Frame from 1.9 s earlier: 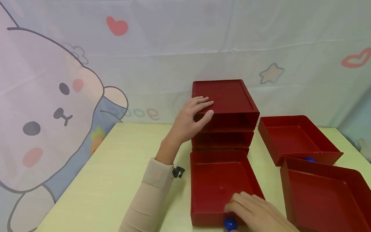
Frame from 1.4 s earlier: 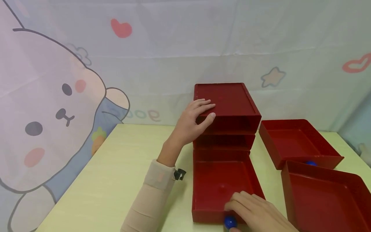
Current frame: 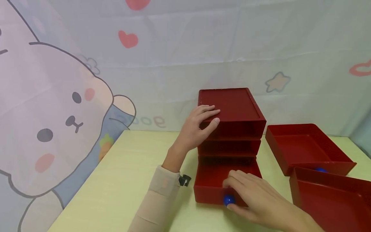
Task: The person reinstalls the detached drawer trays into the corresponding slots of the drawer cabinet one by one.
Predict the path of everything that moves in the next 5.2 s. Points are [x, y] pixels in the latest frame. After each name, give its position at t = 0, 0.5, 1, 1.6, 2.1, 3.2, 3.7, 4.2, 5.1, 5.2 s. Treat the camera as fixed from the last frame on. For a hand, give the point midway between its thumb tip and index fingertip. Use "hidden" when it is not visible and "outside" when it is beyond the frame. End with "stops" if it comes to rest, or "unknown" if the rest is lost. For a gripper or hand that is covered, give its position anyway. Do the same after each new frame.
red drawer tray with blue knob: [226, 179] [226, 176] [223, 174] [221, 170] [219, 168] [227, 165] [226, 163] [226, 161] [226, 161] hidden
right hand: [221, 194] [221, 189] [221, 184] [222, 175] [222, 169] [220, 177] [219, 173] [219, 172] [218, 170] unknown

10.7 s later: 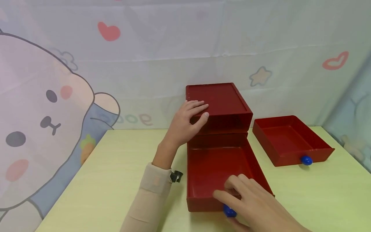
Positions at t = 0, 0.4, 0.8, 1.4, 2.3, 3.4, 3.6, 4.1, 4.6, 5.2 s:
red drawer tray with blue knob: hidden [222, 167] [221, 165] [220, 159] [219, 154] [219, 151] [220, 152] [220, 152] [219, 150] [219, 148]

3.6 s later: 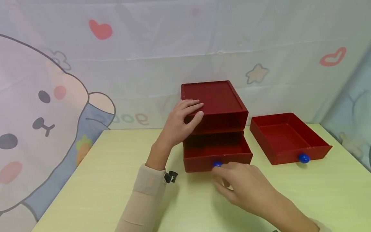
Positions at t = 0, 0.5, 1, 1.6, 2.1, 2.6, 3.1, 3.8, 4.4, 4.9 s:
red drawer tray with blue knob: [216, 151] [216, 151] [215, 149] [214, 147] [214, 145] [213, 144] [213, 142] stops
right hand: [211, 180] [211, 180] [210, 177] [212, 173] [212, 166] [212, 162] [212, 160] [211, 158] [206, 158] [193, 160]

